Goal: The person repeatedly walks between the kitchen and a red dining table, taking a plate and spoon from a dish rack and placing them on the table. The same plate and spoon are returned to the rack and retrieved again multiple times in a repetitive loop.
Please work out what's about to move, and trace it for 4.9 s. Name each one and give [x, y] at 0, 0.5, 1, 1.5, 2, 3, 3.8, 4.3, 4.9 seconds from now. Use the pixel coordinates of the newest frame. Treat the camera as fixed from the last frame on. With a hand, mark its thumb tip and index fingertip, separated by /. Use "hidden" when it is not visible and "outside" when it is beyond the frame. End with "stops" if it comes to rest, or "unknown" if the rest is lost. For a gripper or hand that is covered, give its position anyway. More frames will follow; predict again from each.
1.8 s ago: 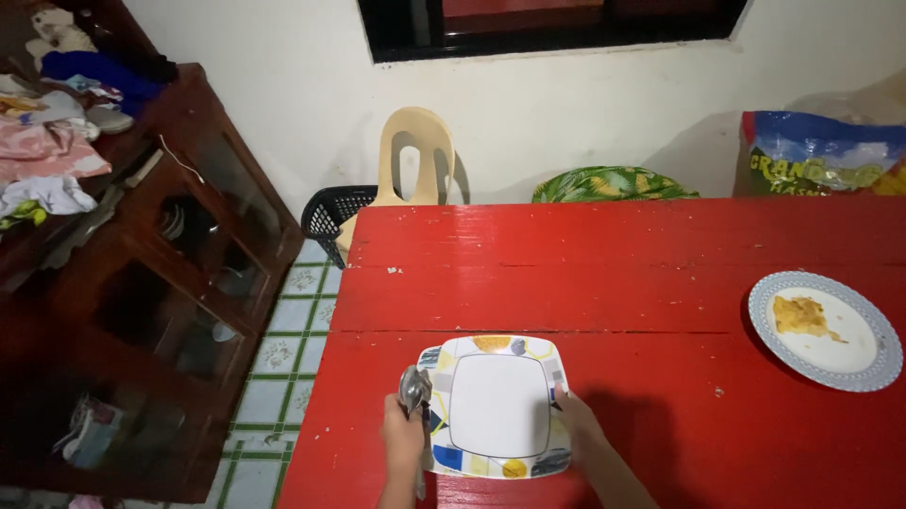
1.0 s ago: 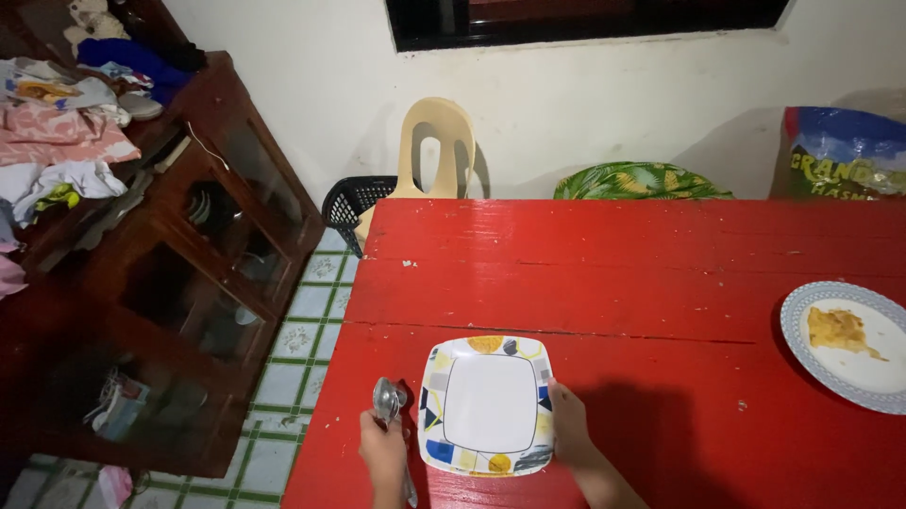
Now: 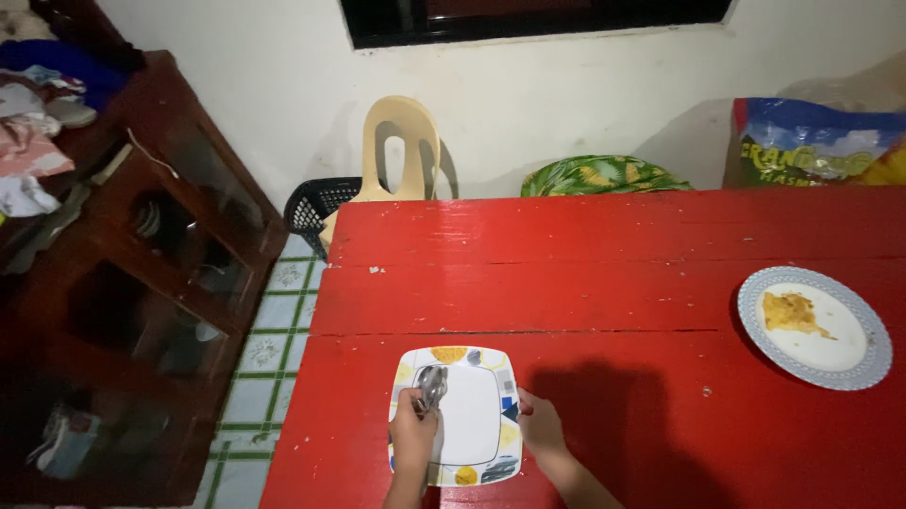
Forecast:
square white plate with colorful patterned rim: [457, 416] [447, 435] [447, 435] [447, 435] [447, 435] hidden hidden hidden hidden
pair of metal spoons: [429, 404] [430, 406] [425, 407] [424, 407] [480, 356] hidden hidden hidden hidden
left hand: [435, 411]/[420, 396] [430, 412]/[421, 402] [416, 411]/[407, 398] [404, 416]/[398, 403] [311, 439]/[311, 428] [314, 427]/[305, 428] [264, 430]/[255, 438] [121, 505]/outside outside
right hand: [522, 414]/[513, 397] [517, 430]/[516, 409] [529, 437]/[524, 421] [486, 420]/[476, 409] [390, 400]/[377, 394] [300, 312]/[288, 322] [248, 327]/[237, 343] [158, 351]/[150, 373] outside

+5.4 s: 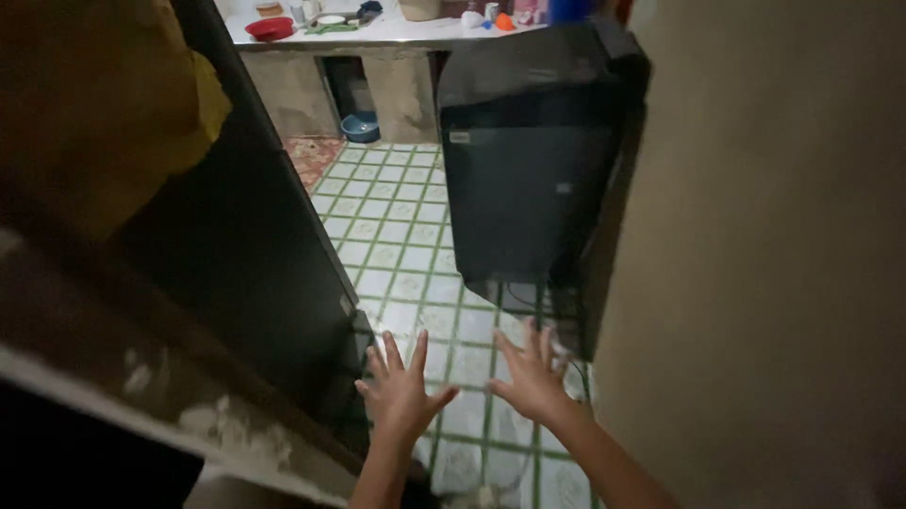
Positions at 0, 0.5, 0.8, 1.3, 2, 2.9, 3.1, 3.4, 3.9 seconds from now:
left hand: [457, 390]/[423, 332] [401, 232]/[392, 225] [371, 165]/[378, 171] [319, 86]/[342, 89] [357, 50]/[358, 56] [431, 4]/outside [439, 4]/outside outside outside
right hand: [487, 384]/[498, 333] [427, 224]/[431, 215] [423, 150]/[415, 160] [401, 65]/[390, 72] [415, 33]/[412, 37] [452, 3]/[459, 2] [458, 4]/outside outside outside

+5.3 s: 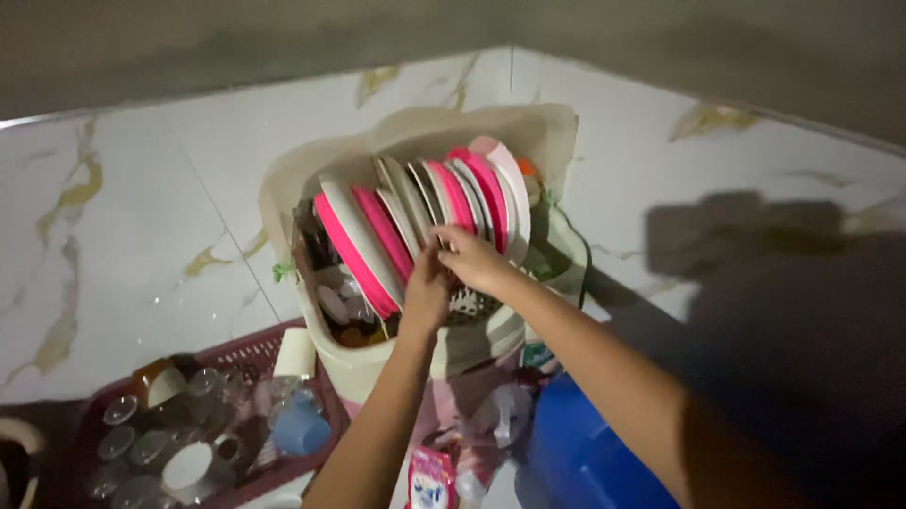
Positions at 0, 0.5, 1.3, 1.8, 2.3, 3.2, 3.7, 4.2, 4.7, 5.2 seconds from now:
square white plate with colorful patterned rim: [429, 202] [425, 198] [427, 207] [427, 226] [416, 235] [417, 244] [405, 232] [409, 230] [401, 228] [389, 231]
left hand: [439, 265]/[435, 239] [429, 266]/[421, 235] [395, 285]/[402, 269] [379, 288]/[375, 262] [413, 288]/[396, 244] [347, 276]/[344, 258] [344, 252]/[333, 243] [327, 264]/[321, 252] [327, 263]/[315, 251] [295, 259]/[287, 257]
right hand: [438, 252]/[432, 226] [430, 249]/[440, 204] [441, 256]/[449, 205] [425, 270]/[443, 227] [408, 278]/[437, 238] [393, 297]/[425, 247] [383, 293]/[415, 239] [388, 286]/[420, 233] [388, 280]/[416, 231] [397, 271]/[412, 231]

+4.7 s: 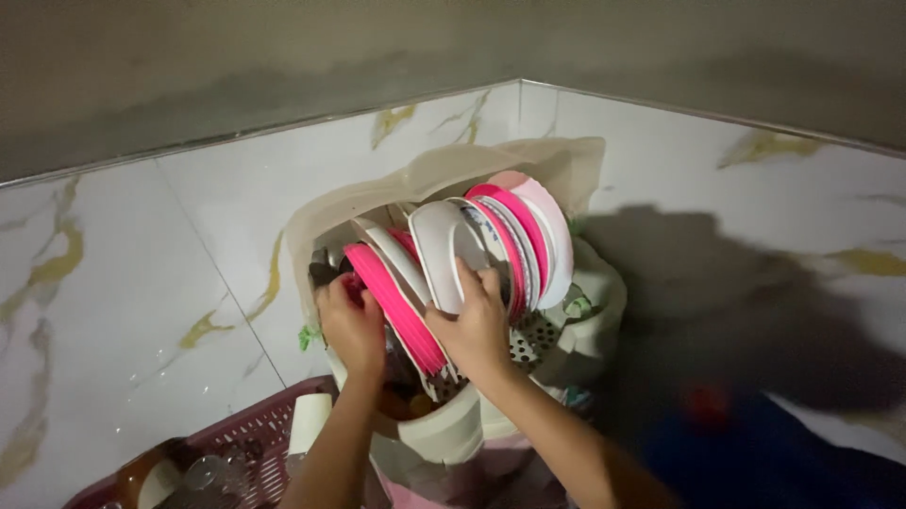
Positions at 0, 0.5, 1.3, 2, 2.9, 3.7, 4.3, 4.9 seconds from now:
square white plate with colorful patterned rim: [449, 256] [433, 258] [425, 267] [435, 430] [160, 482] outside hidden hidden
single metal spoon: hidden hidden [250, 307] [214, 410] outside outside hidden hidden
left hand: [364, 290]/[352, 278] [334, 286]/[325, 284] [262, 303]/[254, 307] [241, 411]/[227, 395] outside outside unknown
right hand: [433, 307]/[460, 258] [439, 298]/[454, 258] [434, 309]/[446, 266] [504, 423]/[487, 380] [231, 395]/[220, 399] outside unknown

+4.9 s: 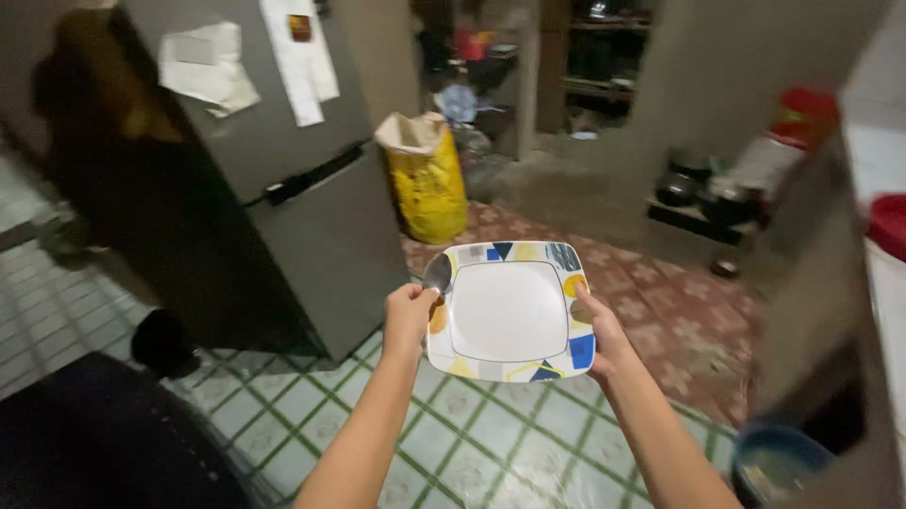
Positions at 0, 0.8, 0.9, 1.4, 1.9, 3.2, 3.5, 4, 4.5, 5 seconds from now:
square white plate with colorful patterned rim: [508, 311] [328, 260] [309, 262] [194, 242] [146, 229] [14, 203] outside outside outside outside
single metal spoon: [432, 291] [252, 299] [237, 303] [127, 268] [81, 251] outside outside outside outside outside
left hand: [435, 290]/[436, 296] [248, 284]/[251, 291] [225, 280]/[226, 285] [125, 266]/[130, 273] [77, 245]/[80, 253] outside outside outside outside outside
right hand: [576, 285]/[549, 289] [366, 222]/[355, 237] [342, 217]/[332, 232] [222, 203]/[215, 217] [169, 192]/[162, 208] [41, 168]/[31, 181] outside outside outside outside

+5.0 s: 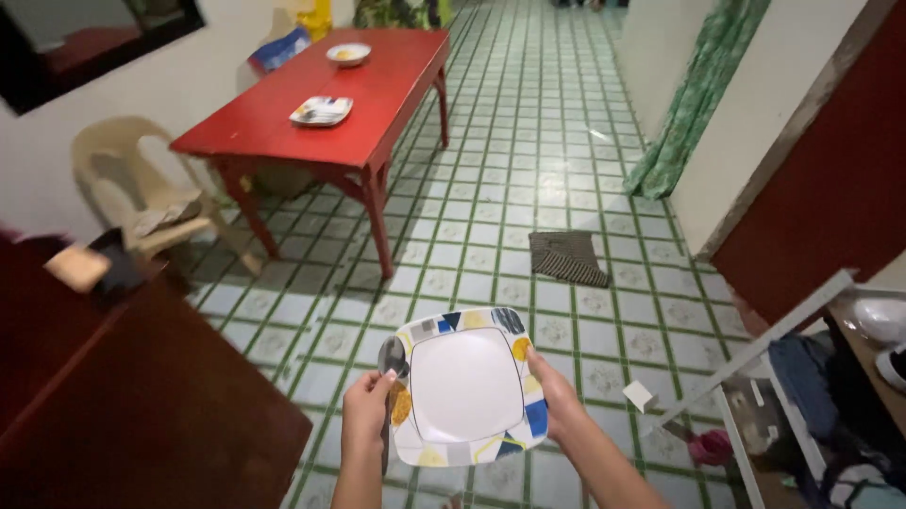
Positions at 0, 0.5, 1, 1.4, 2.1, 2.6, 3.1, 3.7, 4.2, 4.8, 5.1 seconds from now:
pair of metal spoons: [317, 113] [317, 113] [317, 113] [317, 113] [317, 113] [317, 113] [317, 113] [329, 128] [327, 151] [327, 155] [330, 130]
square white plate with colorful patterned rim: [466, 386] [507, 342] [482, 290] [458, 251] [387, 206] [374, 210] [373, 242] [363, 256] stops
single metal spoon: [388, 392] [435, 338] [416, 310] [395, 277] [319, 253] [306, 280] [320, 308] [305, 298] stops
left hand: [392, 369]/[394, 374] [437, 327]/[439, 329] [411, 291]/[416, 298] [387, 258]/[393, 262] [313, 244]/[315, 244] [308, 276]/[307, 272] [312, 311]/[307, 311] [327, 292]/[308, 297] [310, 305]/[308, 309] [304, 311]/[304, 318] [315, 296]/[305, 312]
right hand: [528, 346]/[505, 350] [566, 314]/[541, 318] [532, 256]/[512, 263] [498, 218]/[479, 226] [418, 178]/[404, 188] [404, 182]/[392, 192] [400, 211]/[388, 224] [384, 221]/[375, 236] stops

